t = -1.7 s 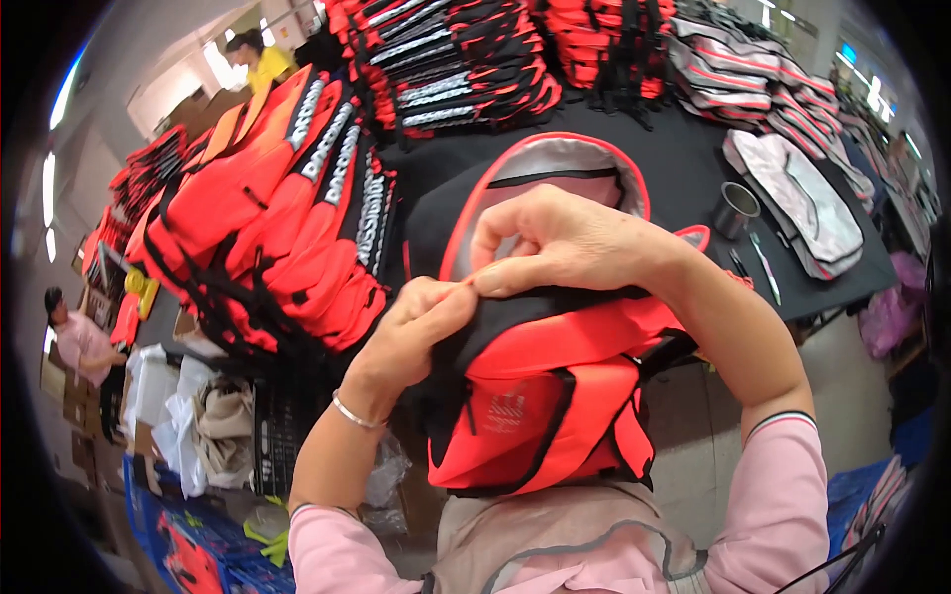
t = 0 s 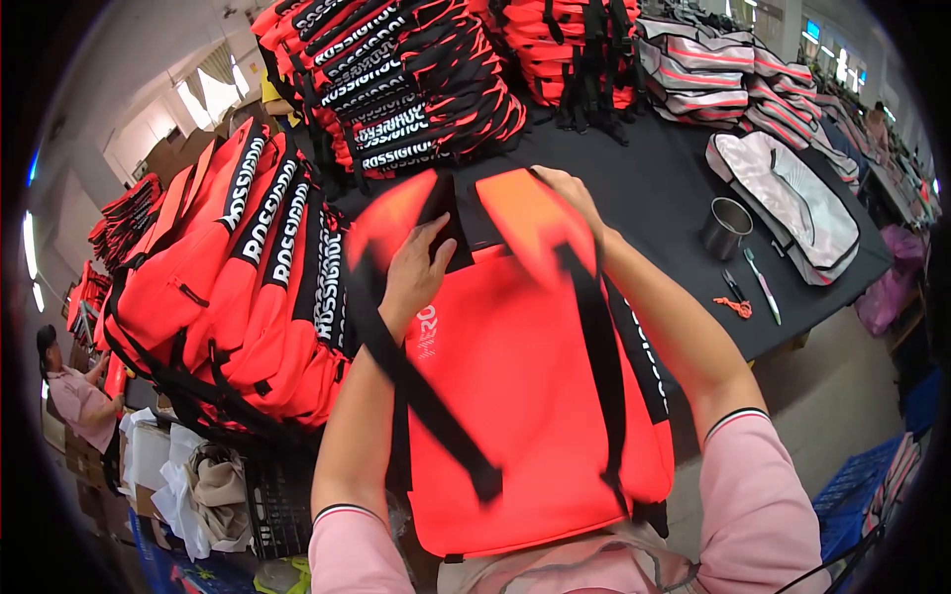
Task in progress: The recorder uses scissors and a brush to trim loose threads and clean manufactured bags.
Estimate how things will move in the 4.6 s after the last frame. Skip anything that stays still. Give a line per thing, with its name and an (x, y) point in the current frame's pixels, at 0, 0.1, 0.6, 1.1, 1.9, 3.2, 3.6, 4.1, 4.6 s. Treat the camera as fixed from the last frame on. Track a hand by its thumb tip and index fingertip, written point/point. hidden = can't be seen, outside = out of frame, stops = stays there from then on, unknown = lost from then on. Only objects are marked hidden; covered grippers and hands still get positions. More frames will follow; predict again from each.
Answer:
neon red HERO backpack with black straps: (528, 386) (518, 391) (522, 402) (531, 414) (524, 406) (540, 406) stops
black thread snips with orange cord: (734, 288) (734, 288) (734, 288) (734, 288) (702, 301) (609, 259) (611, 262) stops
left hand: (475, 244)/(460, 218) (472, 245)/(459, 221) (496, 323)/(479, 279) (472, 323)/(463, 283) (546, 303)/(523, 265) (560, 316)/(556, 297) (563, 319)/(560, 313) (562, 328)/(559, 316) (559, 318)/(554, 318)
right hand: (543, 192)/(537, 179) (526, 201)/(529, 172) (527, 274)/(547, 237) (653, 302)/(654, 293) (705, 316)/(708, 305) (583, 285)/(600, 267) (583, 289)/(601, 272) stops

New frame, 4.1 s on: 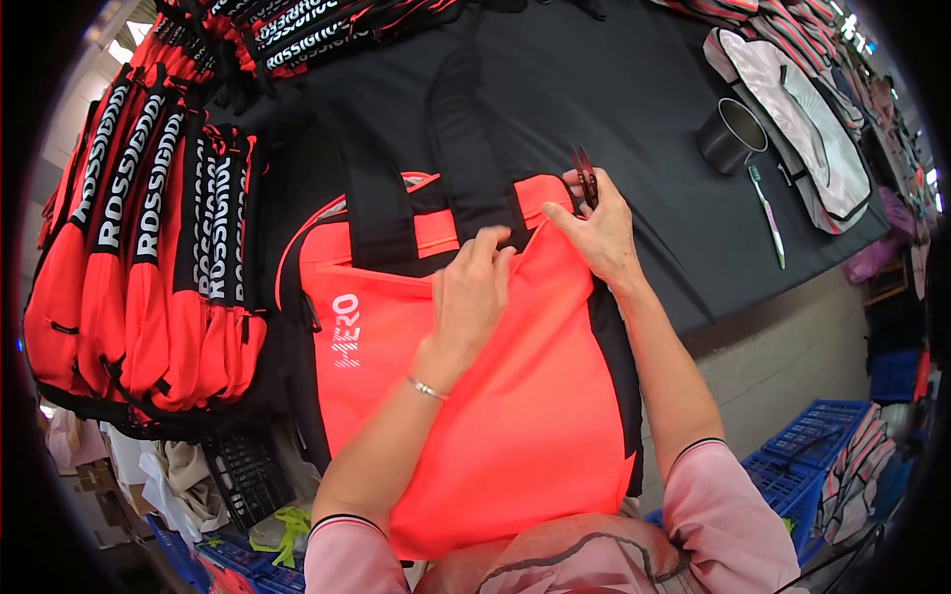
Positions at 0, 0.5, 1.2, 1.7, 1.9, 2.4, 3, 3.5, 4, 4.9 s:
neon red HERO backpack with black straps: (478, 359) (480, 358) (476, 361) (465, 352) (475, 350) (453, 361) (458, 422) (470, 407) (465, 393) (467, 381)
black thread snips with orange cord: (585, 177) (586, 178) (521, 213) (516, 166) (498, 107) (477, 222) (593, 322) (569, 298) (566, 376) (558, 367)
left hand: (510, 255)/(506, 239) (508, 239)/(500, 239) (497, 233)/(488, 238) (475, 220)/(476, 230) (473, 218)/(483, 234) (304, 111)/(325, 107) (516, 390)/(509, 321) (497, 367)/(487, 336) (488, 355)/(488, 334) (488, 353)/(493, 339)
right hand: (547, 207)/(570, 184) (547, 208)/(569, 183) (528, 222)/(533, 202) (520, 202)/(527, 179) (484, 132)/(509, 114) (461, 228)/(440, 179) (517, 304)/(513, 281) (517, 286)/(497, 299) (550, 367)/(563, 344) (544, 357)/(559, 351)

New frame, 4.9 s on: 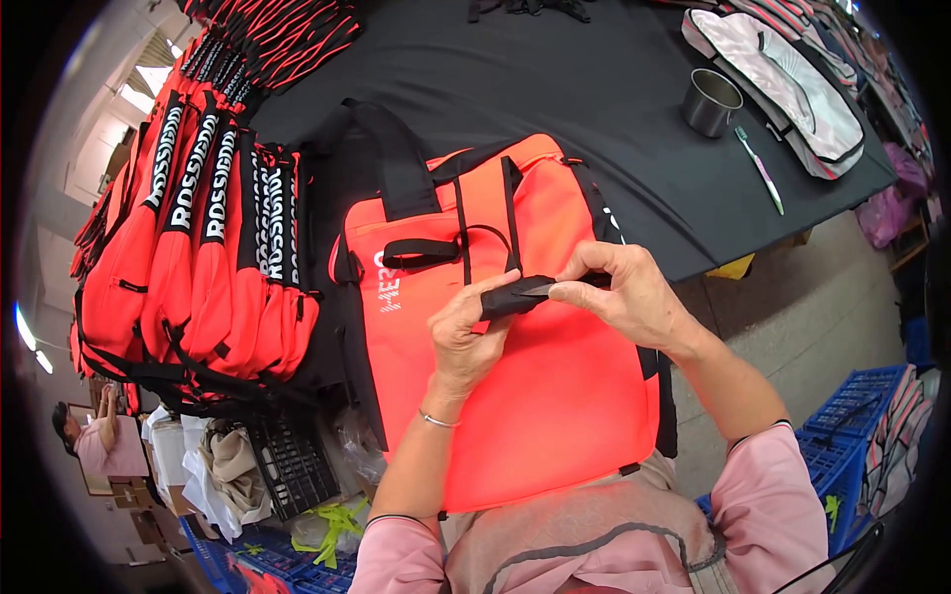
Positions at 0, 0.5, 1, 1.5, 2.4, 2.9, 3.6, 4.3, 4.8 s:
neon red HERO backpack with black straps: (498, 327) (493, 329) (506, 313) (505, 325) (502, 323) (521, 319) (510, 335) (496, 309) (522, 320)
black thread snips with orange cord: (565, 285) (563, 289) (576, 266) (593, 230) (578, 294) (705, 264) (674, 336) (508, 329) (746, 323)
left hand: (515, 304)/(516, 286) (520, 306)/(517, 283) (521, 291)/(517, 272) (522, 293)/(503, 271) (534, 308)/(532, 289) (575, 451)/(577, 411) (573, 465)/(570, 458) (605, 434)/(610, 422) (508, 412)/(505, 409)
right hand: (558, 291)/(571, 289) (552, 296)/(571, 284) (559, 273)/(570, 263) (589, 233)/(594, 219) (569, 295)/(587, 287) (692, 261)/(696, 261) (656, 342)/(657, 349) (482, 359)/(479, 325) (758, 333)/(726, 317)

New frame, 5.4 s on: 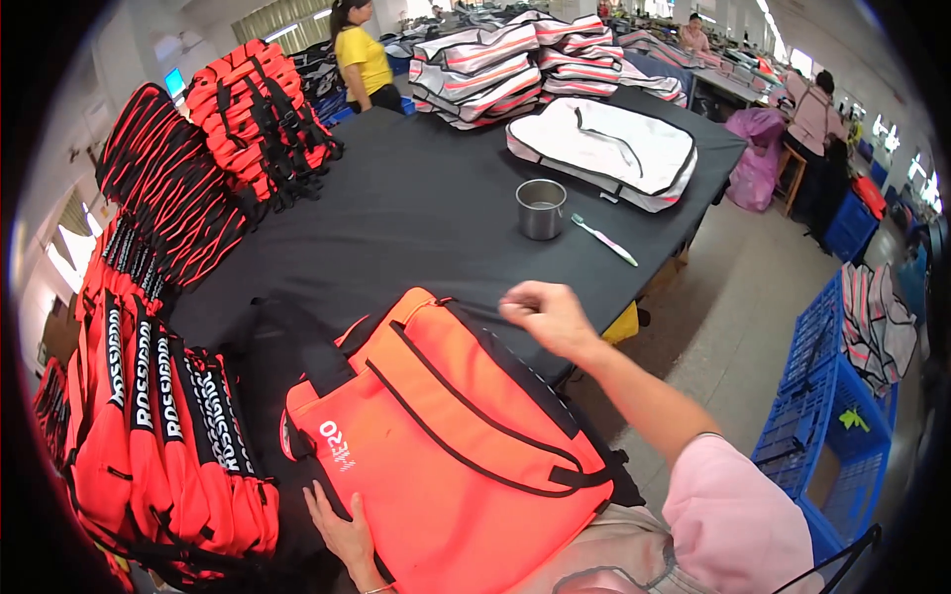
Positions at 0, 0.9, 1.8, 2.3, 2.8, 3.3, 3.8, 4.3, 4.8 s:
neon red HERO backpack with black straps: (453, 445) (429, 459) (425, 458) (437, 453) (449, 445) (449, 437) (451, 436) (452, 453) (447, 448)
black thread snips with orange cord: (525, 304) (426, 360) (433, 349) (426, 357) (413, 367) (395, 369) (398, 368) (409, 366) (345, 356)
left hand: (356, 500)/(312, 483) (320, 438)/(282, 423) (293, 437)/(296, 421) (332, 363)/(304, 358) (341, 371)/(309, 372) (318, 369)/(296, 374) (329, 381)/(323, 386) (328, 378)/(324, 384) (329, 370)/(342, 384)
right hand: (506, 308)/(507, 305) (407, 367)/(413, 369) (411, 362)/(416, 366) (405, 366)/(413, 369) (398, 371)/(403, 372) (387, 373)/(393, 374) (391, 374)/(396, 375) (392, 374)/(398, 375) (345, 364)/(345, 346)

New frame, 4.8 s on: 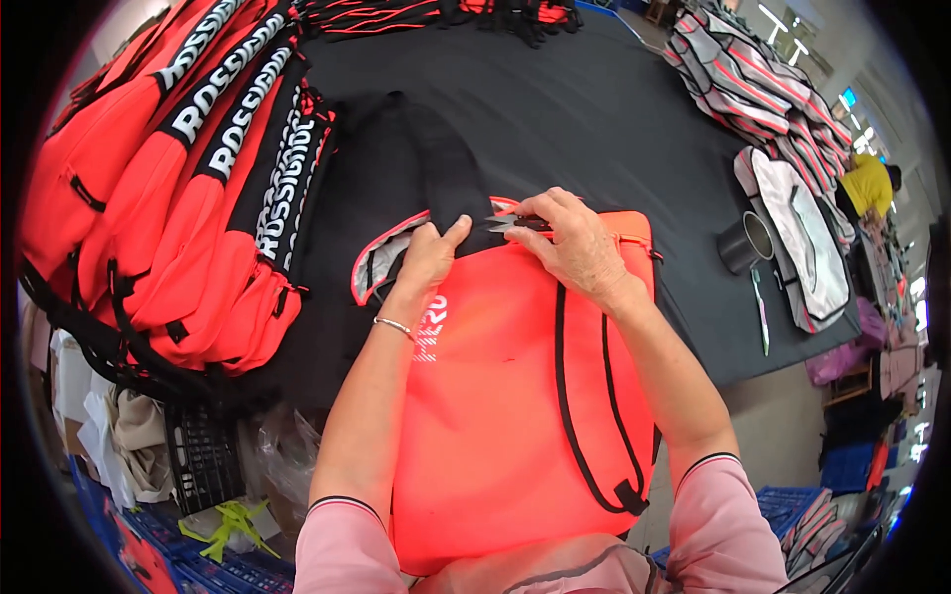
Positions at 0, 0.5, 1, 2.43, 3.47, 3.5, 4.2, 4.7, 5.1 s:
neon red HERO backpack with black straps: (520, 379) (517, 373) (519, 373) (526, 374) (533, 379) (533, 377) (542, 401) (556, 410) (537, 398)
black thread snips with orange cord: (520, 223) (521, 222) (528, 226) (518, 236) (490, 140) (490, 133) (571, 304) (616, 299) (640, 351)
left hand: (464, 215)/(458, 236) (470, 210)/(476, 226) (474, 210)/(482, 228) (466, 220)/(476, 220) (414, 212)/(427, 259) (412, 211)/(420, 262) (459, 105)/(469, 114) (572, 373)/(583, 332) (559, 380)/(562, 355)
right hand: (514, 231)/(527, 212) (519, 228)/(530, 213) (528, 230)/(537, 218) (514, 243)/(530, 231) (476, 157)/(492, 163) (461, 153)/(475, 163) (527, 310)/(526, 255) (573, 304)/(578, 321) (624, 347)/(612, 344)

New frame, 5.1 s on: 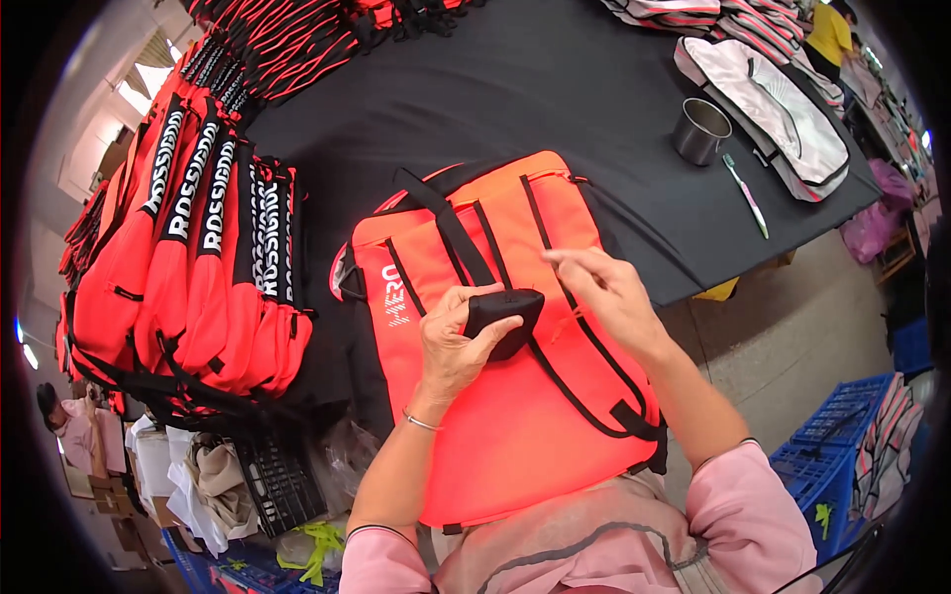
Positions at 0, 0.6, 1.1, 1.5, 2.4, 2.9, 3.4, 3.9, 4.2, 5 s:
neon red HERO backpack with black straps: (498, 342) (493, 335) (495, 336) (502, 336) (505, 342) (504, 346) (507, 361) (506, 373) (506, 358) (506, 362)
black thread snips with orange cord: (582, 270) (558, 302) (562, 303) (603, 290) (570, 382) (578, 385) (581, 398) (624, 473) (673, 471) (601, 434)
left hand: (515, 320)/(509, 296) (518, 320)/(518, 299) (521, 326)/(520, 305) (510, 371)/(503, 344) (513, 410)/(510, 394) (515, 424)/(514, 409) (486, 478)/(502, 464) (514, 461)/(491, 421) (518, 430)/(506, 407) (528, 435)/(516, 409)
right hand: (559, 271)/(555, 272) (551, 308)/(560, 296) (553, 309)/(561, 300) (575, 294)/(583, 279) (565, 393)/(579, 375) (572, 395)/(581, 379) (558, 417)/(550, 404) (616, 515)/(587, 503) (661, 503)/(637, 485) (568, 440)/(582, 421)

